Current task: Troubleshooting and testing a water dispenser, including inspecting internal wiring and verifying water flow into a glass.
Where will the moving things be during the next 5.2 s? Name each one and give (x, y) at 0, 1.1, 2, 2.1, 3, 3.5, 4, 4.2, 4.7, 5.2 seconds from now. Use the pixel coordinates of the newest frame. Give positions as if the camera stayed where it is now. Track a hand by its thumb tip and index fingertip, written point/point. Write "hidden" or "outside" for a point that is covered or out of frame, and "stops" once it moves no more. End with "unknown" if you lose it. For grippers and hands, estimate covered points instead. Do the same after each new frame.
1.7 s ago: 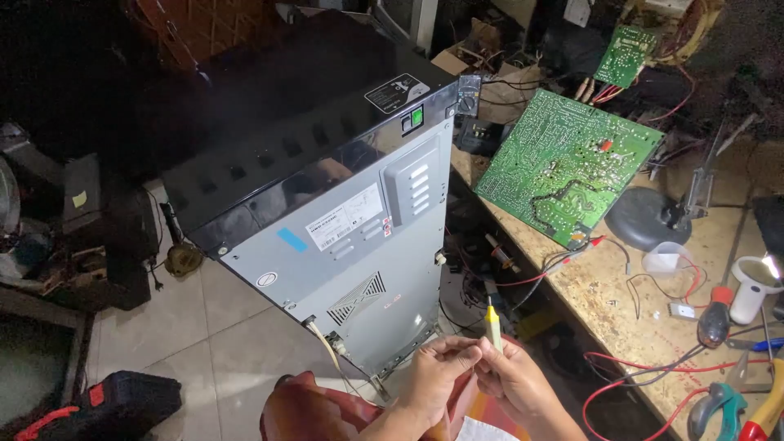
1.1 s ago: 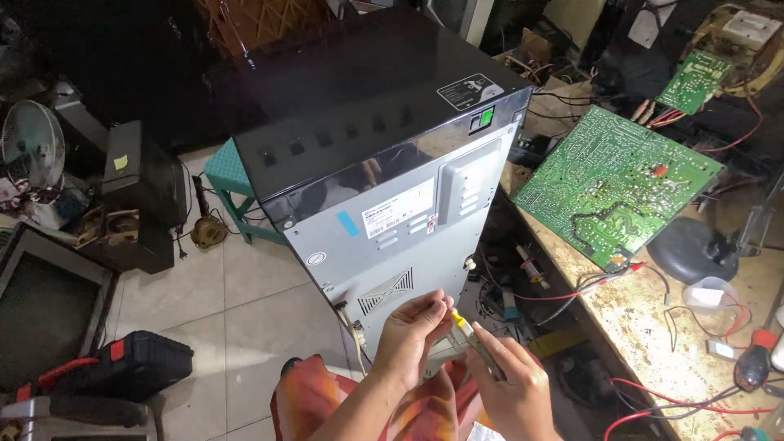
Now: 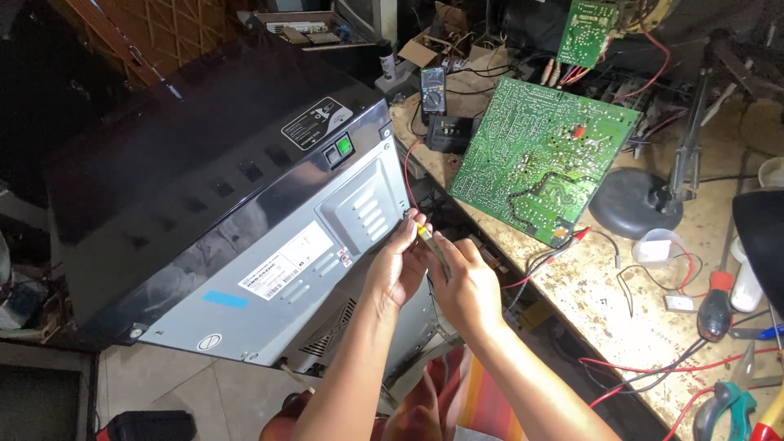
yellow-tipped tester screwdriver: (434, 249) (440, 238) (440, 246) (436, 242) (438, 241) (432, 238) (435, 242) (430, 233) (569, 353) (611, 383)
left hand: (411, 222)/(414, 210) (421, 220)/(417, 204) (429, 223)/(425, 216) (429, 219)/(426, 212) (423, 221)/(421, 211) (414, 213)/(418, 213) (415, 217)/(413, 213) (418, 217)/(414, 215) (551, 288)/(549, 283) (594, 297)/(598, 296)
right hand: (430, 258)/(434, 239) (448, 228)/(447, 230) (445, 269)/(448, 242) (445, 259)/(449, 241) (456, 245)/(440, 248) (444, 245)/(433, 254) (432, 253)/(436, 244) (439, 243)/(432, 259) (576, 376)/(567, 365) (613, 404)/(608, 390)

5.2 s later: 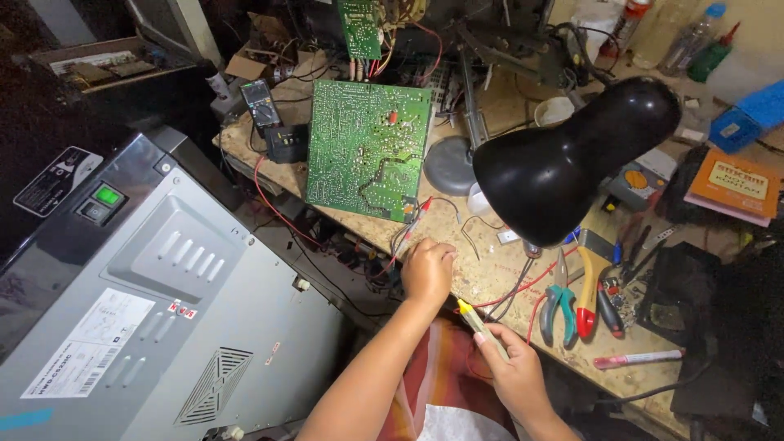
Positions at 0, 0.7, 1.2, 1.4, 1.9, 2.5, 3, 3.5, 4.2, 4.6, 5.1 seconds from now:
yellow-tipped tester screwdriver: (478, 325) (469, 328) (395, 342) (350, 360) outside outside outside outside outside outside outside
left hand: (449, 257)/(453, 254) (422, 266)/(423, 264) (349, 319)/(356, 304) (312, 344)/(315, 333) (143, 416)/(161, 388) outside/(4, 422) outside outside outside outside outside
right hand: (482, 342)/(478, 331) (473, 344)/(468, 333) (406, 363)/(402, 350) (365, 384)/(362, 363) outside/(183, 436) outside outside outside outside outside outside

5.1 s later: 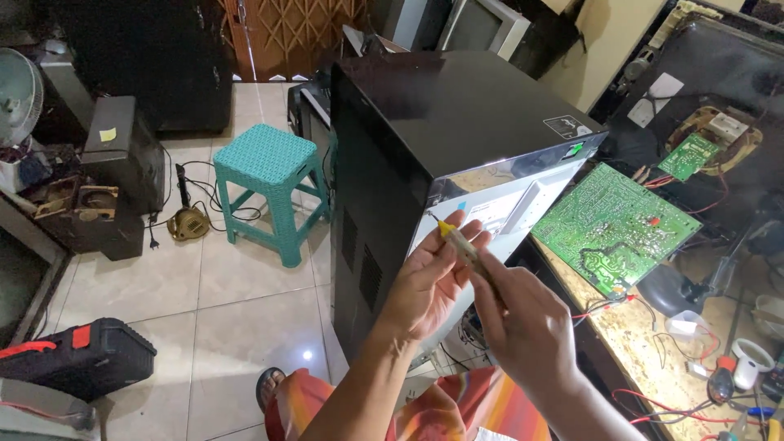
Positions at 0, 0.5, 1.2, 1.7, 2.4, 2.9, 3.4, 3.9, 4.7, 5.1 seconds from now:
yellow-tipped tester screwdriver: (464, 250) (468, 263) (466, 255) (470, 261) (642, 416) (661, 439) (642, 342) (596, 313) (577, 266) (571, 251)
left hand: (454, 252)/(461, 216) (450, 240)/(449, 232) (443, 235)/(461, 216) (450, 249)/(462, 227) (611, 353)/(605, 351) (638, 349)/(638, 345) (606, 303)/(613, 307) (551, 282)/(556, 285) (531, 244)/(527, 240) (529, 231)/(528, 224)
right hand: (478, 278)/(481, 254) (474, 290)/(485, 259) (470, 281)/(483, 258) (484, 289)/(473, 273) (632, 427)/(627, 416) outside/(648, 435) (645, 367)/(653, 355) (599, 331)/(602, 314) (578, 271)/(579, 257) (572, 259)/(574, 244)

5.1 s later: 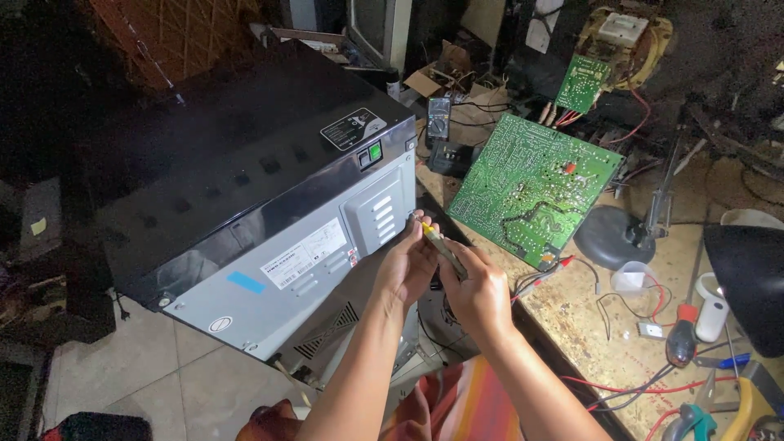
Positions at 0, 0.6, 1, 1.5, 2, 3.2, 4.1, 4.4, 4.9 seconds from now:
yellow-tipped tester screwdriver: (442, 250) (441, 244) (443, 240) (446, 238) (443, 236) (437, 232) (444, 240) (436, 225) (438, 224)
left hand: (416, 225)/(421, 214) (413, 221)/(418, 211) (413, 219)/(418, 211) (421, 219)/(425, 206) (426, 219)/(428, 215) (422, 216)/(423, 216) (388, 238)/(399, 234) stops
right hand: (444, 259)/(444, 241) (441, 259)/(439, 239) (448, 249)/(448, 236) (452, 232)/(448, 231) (447, 253)/(445, 231) (431, 255)/(435, 232) (436, 235)/(427, 247) (440, 241)/(437, 225) (436, 243)/(437, 230)

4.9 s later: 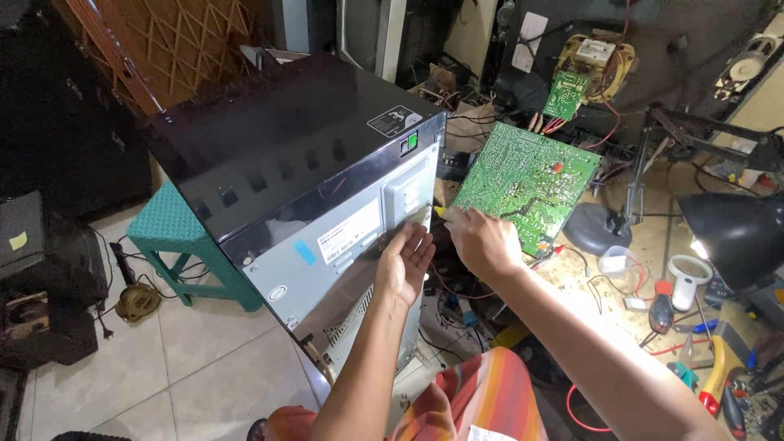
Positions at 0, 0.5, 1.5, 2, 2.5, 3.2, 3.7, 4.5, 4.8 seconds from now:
yellow-tipped tester screwdriver: (447, 216) (446, 214) (585, 294) (586, 303) (579, 303) (588, 308) stops
cream power cord with plug: (331, 374) (331, 374) (331, 374) (331, 374) (331, 374) (331, 374) (353, 407) outside (389, 419)
left hand: (408, 226)/(416, 224) (406, 234)/(415, 230) (295, 318)/(248, 318) (286, 316)/(233, 313) (275, 254)/(217, 239) (268, 303)/(192, 285) (386, 418)/(389, 417) outside/(263, 427) (120, 242)/(151, 228)
right hand: (453, 227)/(453, 216) (453, 225)/(450, 211) (575, 296)/(580, 294) (587, 315)/(593, 299) (581, 313)/(595, 300) (558, 333)/(566, 315) (422, 433)/outside (451, 389)/(446, 386) (406, 377)/(399, 377)

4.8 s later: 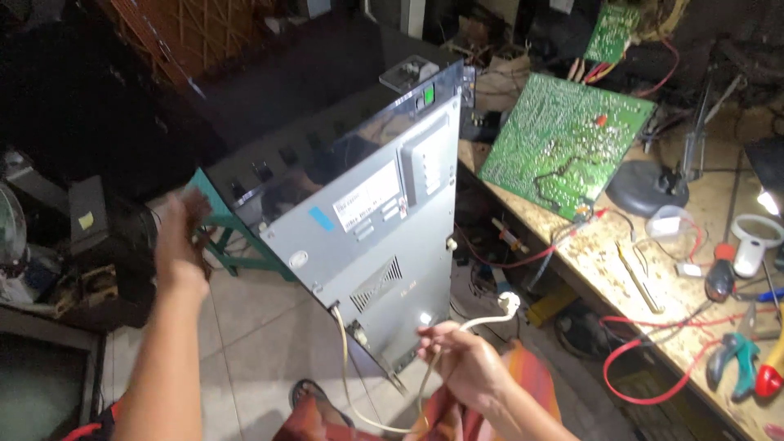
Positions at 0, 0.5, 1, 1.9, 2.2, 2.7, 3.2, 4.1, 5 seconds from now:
black water dispenser: (343, 184) (335, 180) (299, 181) (270, 179) (261, 164) (255, 175) (257, 173) (271, 148) (248, 144)
cream power cord with plug: (426, 374) (464, 170) (435, 237) (347, 69) (399, 100) (387, 161) (375, 221) (379, 84) (442, 164)
left hand: (173, 210)/(199, 198) (174, 89)/(184, 94) (139, 153)/(141, 152) (163, 181)/(135, 185) (57, 148)/(75, 127) (133, 87)/(149, 85) (119, 102)/(142, 107) (167, 146)/(137, 161) (183, 105)/(153, 91)
right hand: (442, 336)/(435, 336) (423, 169)/(437, 141) (408, 139)/(409, 127) (353, 107)/(347, 95) (382, 129)/(378, 116) (345, 208)/(362, 174) (350, 180)/(371, 151) (305, 82)/(308, 82) (431, 147)/(425, 146)

